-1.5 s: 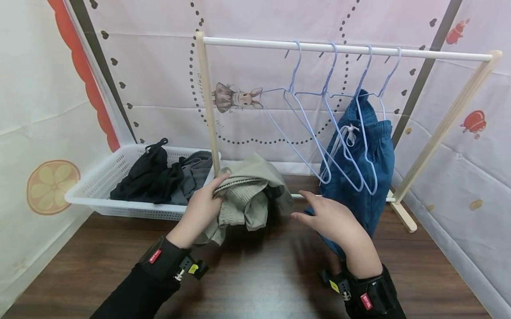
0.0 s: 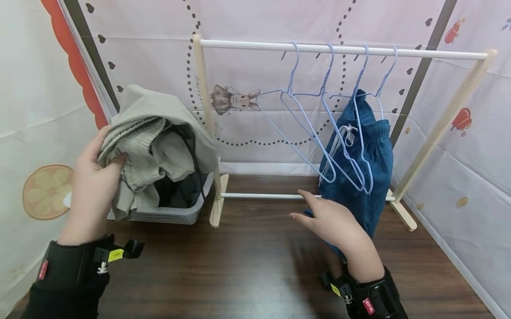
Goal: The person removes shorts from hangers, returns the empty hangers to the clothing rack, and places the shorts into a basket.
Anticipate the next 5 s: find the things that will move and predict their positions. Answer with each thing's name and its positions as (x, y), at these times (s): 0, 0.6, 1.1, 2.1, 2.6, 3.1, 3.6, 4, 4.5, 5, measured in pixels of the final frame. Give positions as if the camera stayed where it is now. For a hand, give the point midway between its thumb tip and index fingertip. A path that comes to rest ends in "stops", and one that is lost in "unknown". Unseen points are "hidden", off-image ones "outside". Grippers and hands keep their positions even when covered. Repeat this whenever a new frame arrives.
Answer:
khaki shorts: (156, 144) (132, 136) (119, 136) (153, 156) (178, 161) (182, 166) (182, 172) (183, 170) (168, 169) (168, 169)
left hand: (115, 137) (91, 129) (78, 126) (118, 142) (150, 153) (166, 169) (164, 184) (163, 176) (161, 170) (169, 163)
right hand: (284, 201) (283, 202) (280, 203) (280, 203) (281, 203) (281, 203) (280, 203) (276, 206) (271, 212) (279, 211)

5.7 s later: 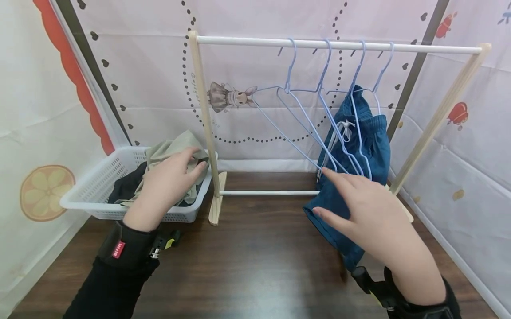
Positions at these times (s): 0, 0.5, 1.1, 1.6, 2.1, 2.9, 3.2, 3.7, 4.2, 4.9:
blue shorts: (358, 164) (358, 164) (348, 179) (354, 178) (364, 172) (365, 156) (367, 159) (364, 171) (356, 182) (339, 192)
light blue wire hanger: (374, 93) (374, 93) (374, 94) (376, 94) (379, 94) (399, 79) (403, 83) (395, 107) (374, 125) (341, 146)
left hand: (194, 157) (205, 163) (217, 173) (216, 175) (214, 174) stops
right hand: (307, 188) (361, 146) (374, 145) (386, 143) (411, 143) (426, 138) (429, 146) (421, 167) (395, 176) (364, 184)

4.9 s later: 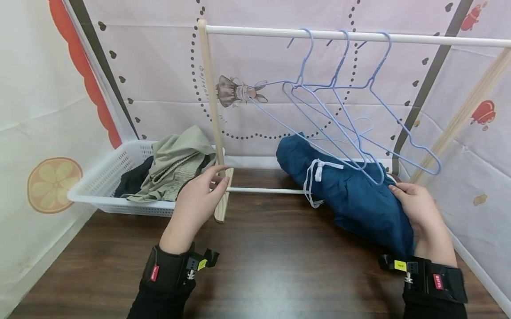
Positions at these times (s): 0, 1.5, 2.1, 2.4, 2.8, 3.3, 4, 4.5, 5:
blue shorts: (351, 193) (310, 212) (309, 211) (309, 208) (309, 206) (320, 208) (322, 207) (321, 216) (321, 218)
light blue wire hanger: (353, 144) (291, 175) (290, 169) (289, 166) (302, 165) (317, 170) (331, 159) (321, 166) (318, 170)
left hand: (219, 171) (221, 175) (219, 180) (215, 181) (221, 178) (232, 181) (224, 175) stops
right hand: (377, 184) (336, 199) (341, 193) (347, 184) (344, 176) (335, 177) (346, 172) (338, 175) (334, 177)

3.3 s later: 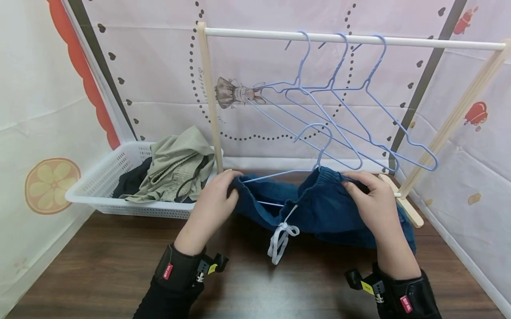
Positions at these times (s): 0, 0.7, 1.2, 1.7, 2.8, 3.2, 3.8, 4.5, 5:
light blue wire hanger: (315, 170) (329, 159) (319, 166) (315, 170) (281, 158) (268, 150) (278, 158) (284, 159) (289, 156)
left hand: (231, 181) (222, 176) (228, 179) (225, 179) (185, 163) (176, 162) (181, 162) (184, 161) (184, 157)
right hand: (332, 176) (343, 172) (335, 175) (331, 177) (358, 170) (353, 166) (330, 173) (330, 183) (352, 179)

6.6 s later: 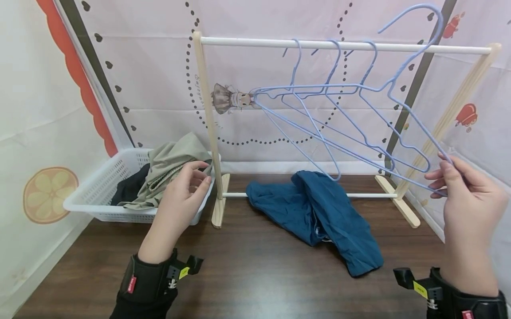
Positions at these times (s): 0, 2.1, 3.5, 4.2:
light blue wire hanger: (379, 111) (451, 118) (396, 113) (396, 113)
left hand: (201, 171) (207, 176) (213, 179) (215, 180)
right hand: (429, 157) (500, 163) (436, 146) (430, 148)

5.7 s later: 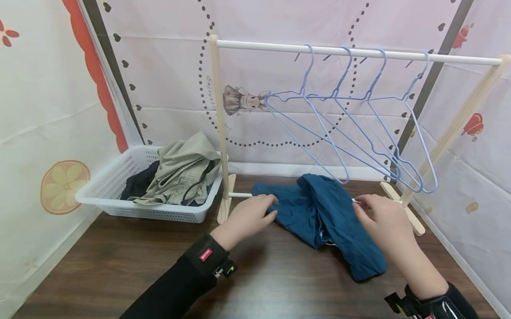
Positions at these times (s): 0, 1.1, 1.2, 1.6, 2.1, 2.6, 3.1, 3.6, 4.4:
blue shorts: (323, 217) (323, 217) (320, 217) (313, 216) (276, 213) (286, 224) (285, 223) (284, 213) (277, 205)
left hand: (268, 207) (263, 214) (262, 212) (250, 190) (242, 166) (276, 200) (287, 224) (280, 214) (261, 200)
right hand: (343, 202) (328, 216) (329, 216) (329, 215) (325, 212) (320, 212) (317, 213) (315, 214) (313, 218)

